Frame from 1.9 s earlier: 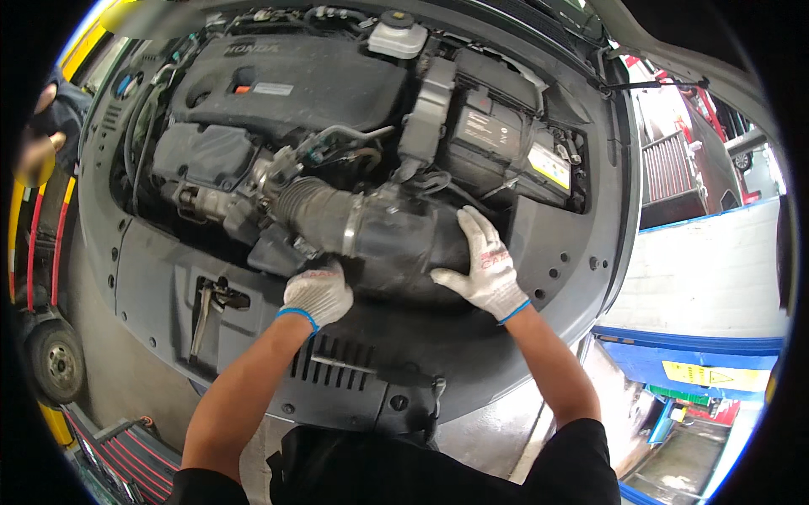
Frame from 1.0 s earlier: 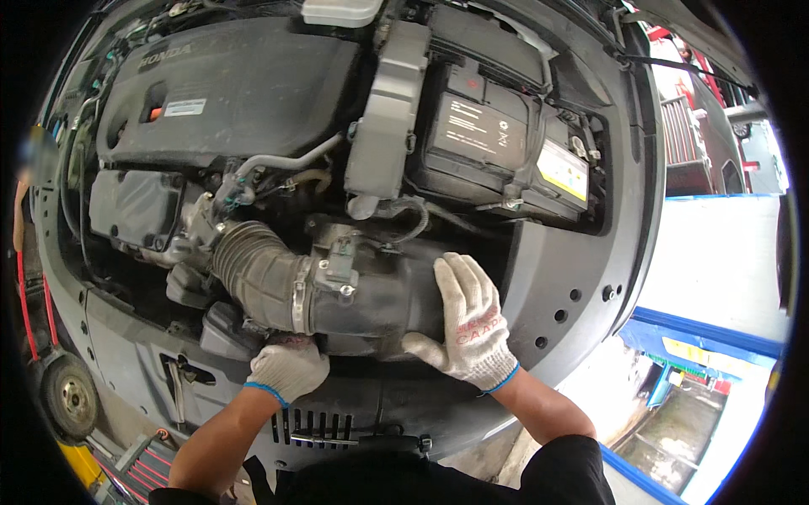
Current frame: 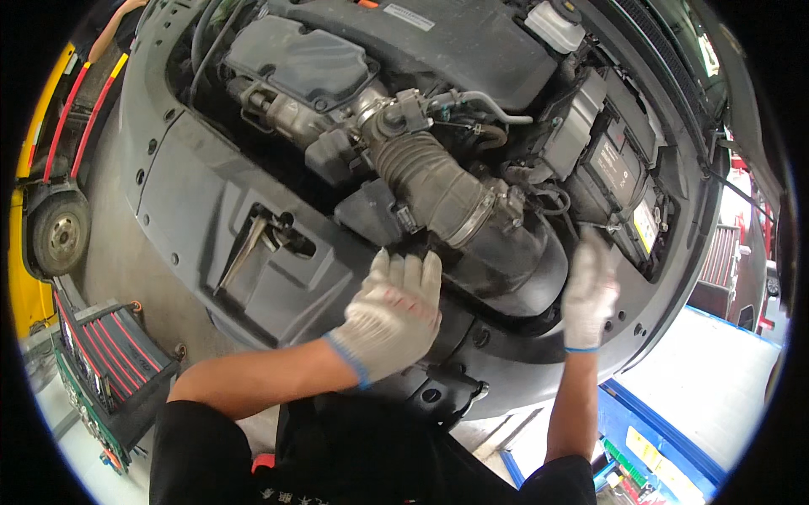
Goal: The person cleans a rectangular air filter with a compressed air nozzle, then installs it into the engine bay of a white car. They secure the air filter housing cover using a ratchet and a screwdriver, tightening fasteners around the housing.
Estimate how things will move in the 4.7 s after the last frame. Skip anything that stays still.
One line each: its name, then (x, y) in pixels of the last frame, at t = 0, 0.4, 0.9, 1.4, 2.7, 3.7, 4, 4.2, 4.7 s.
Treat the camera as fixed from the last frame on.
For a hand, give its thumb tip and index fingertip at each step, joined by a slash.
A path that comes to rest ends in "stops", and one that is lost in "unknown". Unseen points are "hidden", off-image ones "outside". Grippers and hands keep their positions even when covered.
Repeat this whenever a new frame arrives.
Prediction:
ratchet with black-handled socket driver: (442, 376) (442, 376) (442, 376) (447, 373) (520, 305) (535, 286) (518, 324) (484, 307) (448, 284)
left hand: (424, 310)/(417, 266) (332, 345)/(338, 307) (377, 362)/(382, 336) (376, 328)/(384, 325) (396, 259)/(392, 252) (403, 249)/(396, 237) (409, 321)/(417, 288) (449, 364)/(460, 329) (458, 362)/(469, 331)
right hand: (583, 247)/(590, 230) (558, 238)/(562, 227) (540, 247)/(558, 231) (457, 385)/(476, 370) (575, 306)/(551, 301) (567, 334)/(584, 299) (524, 344)/(544, 311) (502, 330)/(517, 293) (497, 306)/(510, 268)

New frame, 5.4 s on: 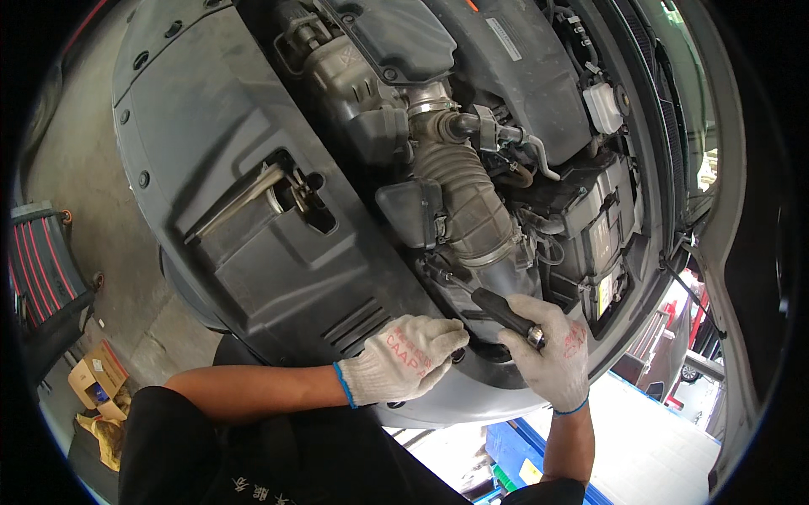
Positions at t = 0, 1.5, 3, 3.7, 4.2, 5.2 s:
ratchet with black-handled socket driver: (490, 303) (517, 323) (518, 321) (524, 332) stops
left hand: (446, 362)/(467, 337) (522, 319)/(532, 277) (510, 327)/(527, 290) (519, 328)/(531, 292) (517, 320)/(534, 287) (515, 319)/(528, 284)
right hand: (502, 336)/(518, 302) (514, 335)/(535, 302) (518, 336)/(538, 305) (507, 355)/(525, 324) (518, 347)/(535, 320) (521, 336)/(540, 309)

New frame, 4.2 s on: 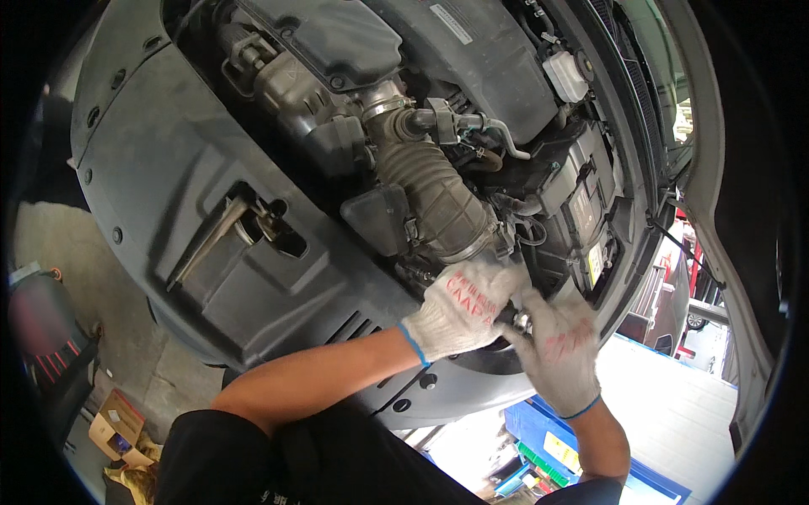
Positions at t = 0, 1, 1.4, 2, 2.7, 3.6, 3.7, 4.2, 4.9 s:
ratchet with black-handled socket driver: (512, 316) (514, 316) (508, 316) (504, 316) (499, 313) (543, 190) (542, 189) (538, 203) (568, 214)
left hand: (507, 310)/(519, 275) (505, 309)/(513, 272) (507, 311)/(514, 279) (503, 307)/(515, 275) (498, 316)/(505, 283) (529, 206)/(530, 175) (521, 201)/(531, 171) (519, 216)/(525, 174) (553, 229)/(551, 198)
right hand: (512, 337)/(526, 307) (512, 327)/(528, 297) (503, 326)/(527, 284) (504, 327)/(523, 290) (487, 330)/(507, 303) (555, 207)/(564, 196) (556, 207)/(564, 197) (553, 215)/(567, 204) (571, 233)/(586, 188)

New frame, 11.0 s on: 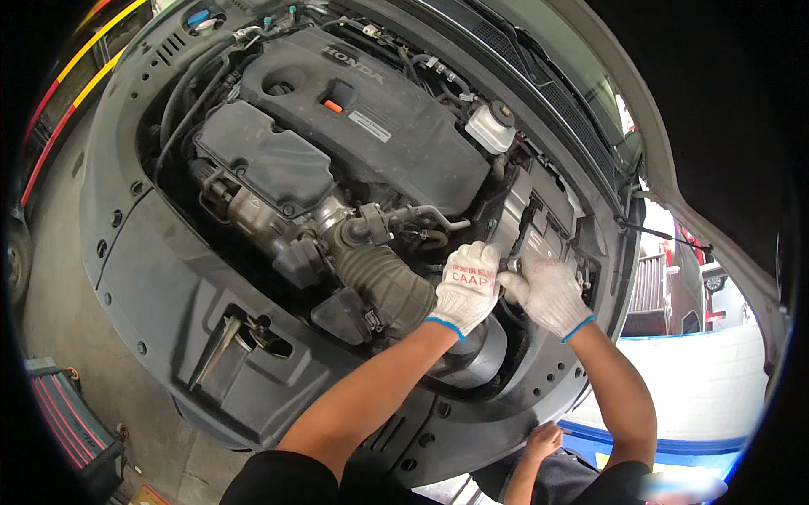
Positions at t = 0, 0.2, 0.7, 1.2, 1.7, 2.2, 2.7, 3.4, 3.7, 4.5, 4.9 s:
ratchet with black-handled socket driver: (504, 264) (505, 261) (509, 268) (506, 265) (506, 267) (539, 285) (562, 341) (531, 329) (529, 331) (532, 325) (533, 323)
left hand: (497, 273)/(499, 252) (499, 271)/(500, 251) (497, 274)/(499, 252) (496, 275)/(496, 255) (497, 276)/(496, 257) (473, 264)/(491, 225) (492, 343)/(508, 333) (488, 345)/(500, 334) stops
right hand: (506, 276)/(523, 260) (507, 277)/(520, 261) (511, 277)/(522, 252) (501, 275)/(526, 270) (501, 279)/(511, 257) (555, 293)/(562, 275) (566, 347)/(574, 343) (532, 336)/(540, 326) (529, 337)/(538, 328) (536, 331)/(543, 323) (536, 328)/(544, 321)

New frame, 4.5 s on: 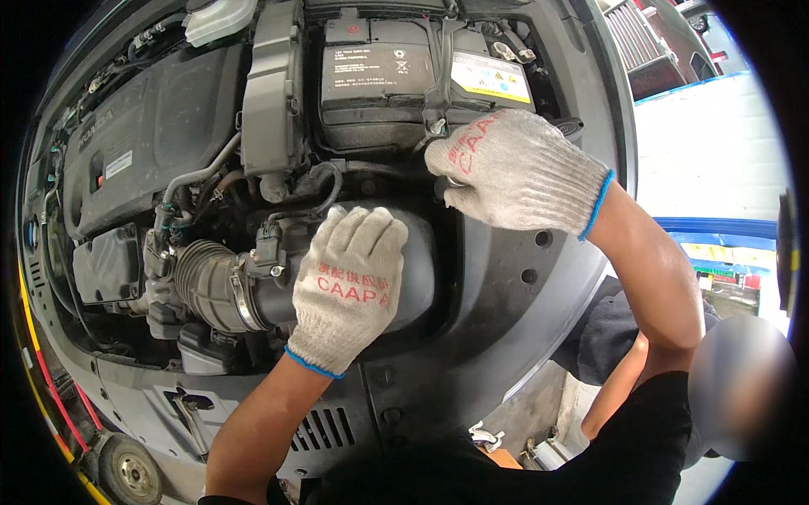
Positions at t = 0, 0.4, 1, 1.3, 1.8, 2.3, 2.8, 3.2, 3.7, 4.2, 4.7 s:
ratchet with black-handled socket driver: (444, 186) (444, 181) (439, 173) (535, 98) (448, 191) (591, 118) (566, 225) (577, 229) (591, 232) (597, 234) (580, 236)
left hand: (392, 258)/(402, 230) (391, 258)/(401, 231) (394, 225)/(393, 210) (409, 208)/(401, 202) (421, 195)/(412, 202) (439, 187)/(434, 178) (451, 191)/(435, 179) (462, 195)/(448, 182) (467, 203)/(454, 187) (468, 205)/(455, 190) (449, 195)/(438, 186)
right hand: (457, 191)/(464, 169) (455, 186)/(465, 164) (444, 187)/(457, 157) (444, 181)/(441, 179) (469, 182)/(473, 170) (674, 144)/(655, 152) (602, 245)/(582, 234) (606, 250)/(583, 229) (615, 257)/(582, 223) (617, 258)/(586, 226) (605, 253)/(579, 228)

